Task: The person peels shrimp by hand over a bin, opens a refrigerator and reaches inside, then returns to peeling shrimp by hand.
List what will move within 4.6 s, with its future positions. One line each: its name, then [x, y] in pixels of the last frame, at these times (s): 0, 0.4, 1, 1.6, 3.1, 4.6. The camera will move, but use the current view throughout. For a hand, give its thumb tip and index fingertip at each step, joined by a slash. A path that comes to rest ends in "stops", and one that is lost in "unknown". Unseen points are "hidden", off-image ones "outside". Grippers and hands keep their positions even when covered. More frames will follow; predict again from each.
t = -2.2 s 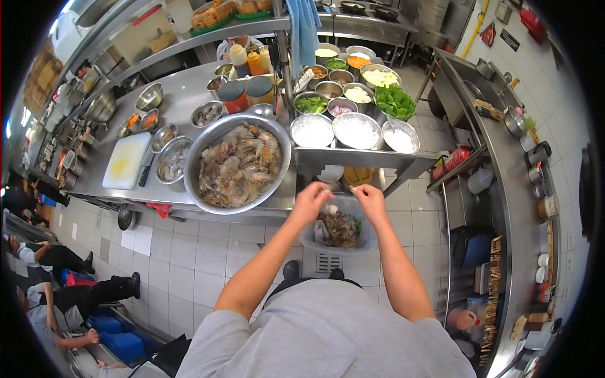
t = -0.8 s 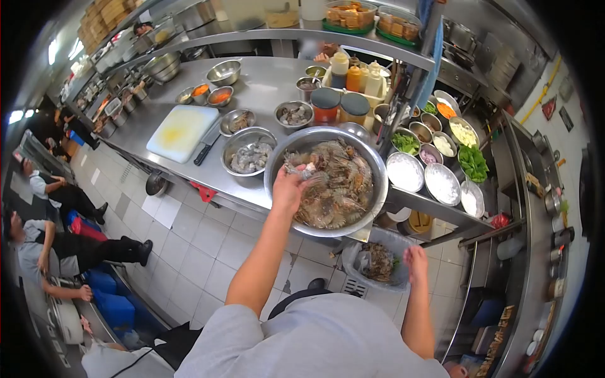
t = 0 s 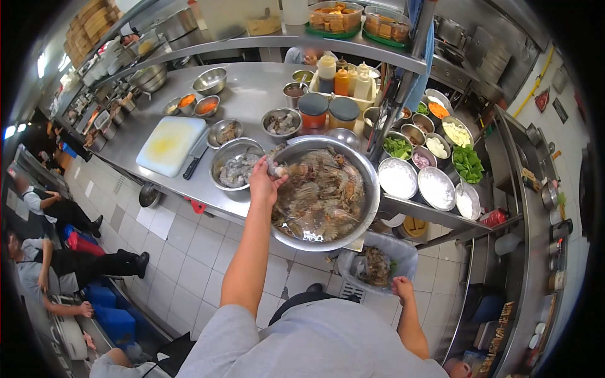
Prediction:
raw shrimp: [273, 167] [275, 127] hidden hidden hidden hidden
raw shrimp: hidden hidden hidden [344, 180] [410, 245] [409, 243]
left hand: [268, 163]/[267, 156] [278, 134]/[272, 126] [331, 200]/[331, 194] [336, 196]/[347, 176] [407, 248]/[410, 239] [415, 241]/[415, 235]
right hand: [394, 279]/[394, 280] [403, 284]/[403, 285] [420, 259]/[417, 258] [423, 257]/[420, 257] [411, 247]/[410, 248] [424, 249]/[422, 241]

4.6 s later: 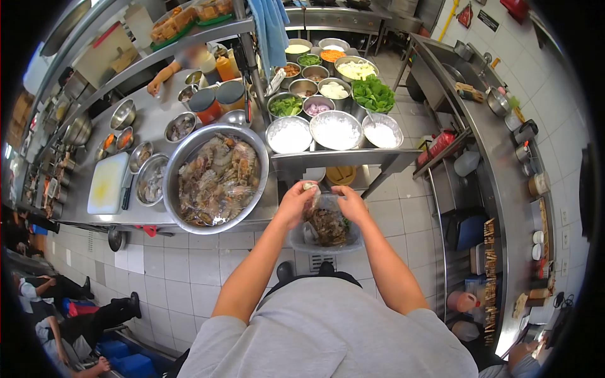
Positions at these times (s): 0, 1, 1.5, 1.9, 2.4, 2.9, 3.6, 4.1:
raw shrimp: [311, 195] [306, 194] [169, 166] hidden hidden hidden hidden hidden
raw shrimp: hidden hidden hidden hidden [247, 159] [240, 164] [313, 192] [331, 194]
left hand: [316, 191]/[316, 185] [303, 190]/[305, 189] [167, 171]/[165, 164] [170, 174]/[167, 168] [250, 143]/[249, 146] [236, 172]/[239, 163] [303, 198]/[312, 179] [325, 200]/[328, 186]
right hand: [338, 196]/[335, 188] [347, 203]/[347, 197] [336, 235]/[336, 229] [344, 244]/[343, 240] [351, 253]/[351, 250] [340, 236]/[340, 232] [312, 199]/[311, 193] [330, 198]/[332, 198]

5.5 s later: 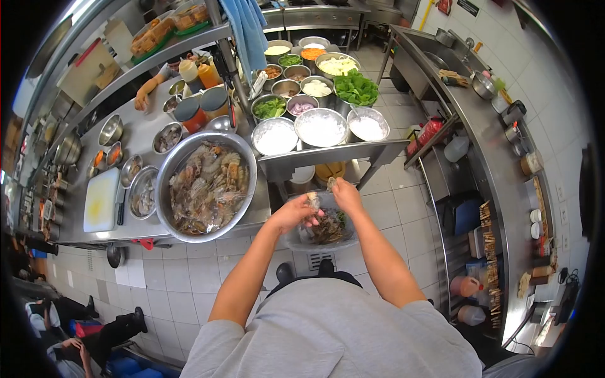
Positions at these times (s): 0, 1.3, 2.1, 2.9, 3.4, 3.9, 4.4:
raw shrimp: [313, 201] [318, 200] [325, 202] [315, 200] [314, 199] [289, 210] [154, 176]
left hand: [315, 211]/[318, 194] [312, 197]/[314, 198] [314, 195]/[314, 193] [311, 209]/[316, 199] [315, 207]/[314, 196] [291, 210]/[292, 203] [154, 181]/[152, 170]
right hand: [335, 183]/[338, 186] [319, 204]/[317, 191] [323, 190]/[323, 193] [324, 198]/[322, 189] [321, 201]/[321, 199] [328, 197]/[331, 200] [338, 237]/[342, 230]

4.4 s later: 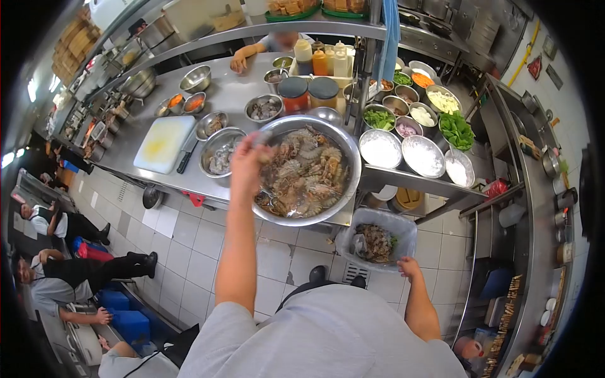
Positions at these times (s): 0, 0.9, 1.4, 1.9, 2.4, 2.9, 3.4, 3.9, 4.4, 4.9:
raw shrimp: hidden [336, 158] [325, 151] [405, 199] [418, 211] [410, 217] [411, 219] [403, 212] [405, 213] [405, 218]
left hand: [262, 147]/[261, 135] [338, 168]/[334, 155] [324, 159]/[325, 147] [392, 208]/[394, 190] [410, 215]/[422, 202] [407, 226]/[410, 209] [412, 232]/[419, 223] [406, 223]/[409, 206] [404, 204]/[405, 202] [404, 214]/[402, 209]
right hand: [396, 262]/[400, 256] [395, 268]/[396, 265] [383, 209]/[384, 196] [406, 205]/[404, 200] [414, 215]/[411, 218] [409, 222]/[411, 221] [416, 216]/[414, 216] [416, 224]/[414, 217] [413, 222]/[416, 211] [408, 221]/[408, 218]

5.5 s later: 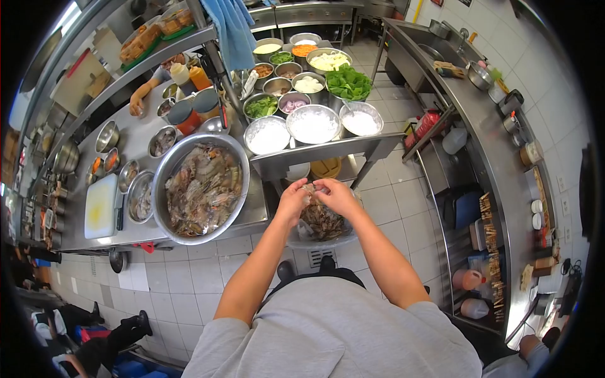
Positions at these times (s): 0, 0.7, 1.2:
right hand: [318, 190]/[317, 186] [325, 186]/[327, 184] [348, 184]/[349, 184]

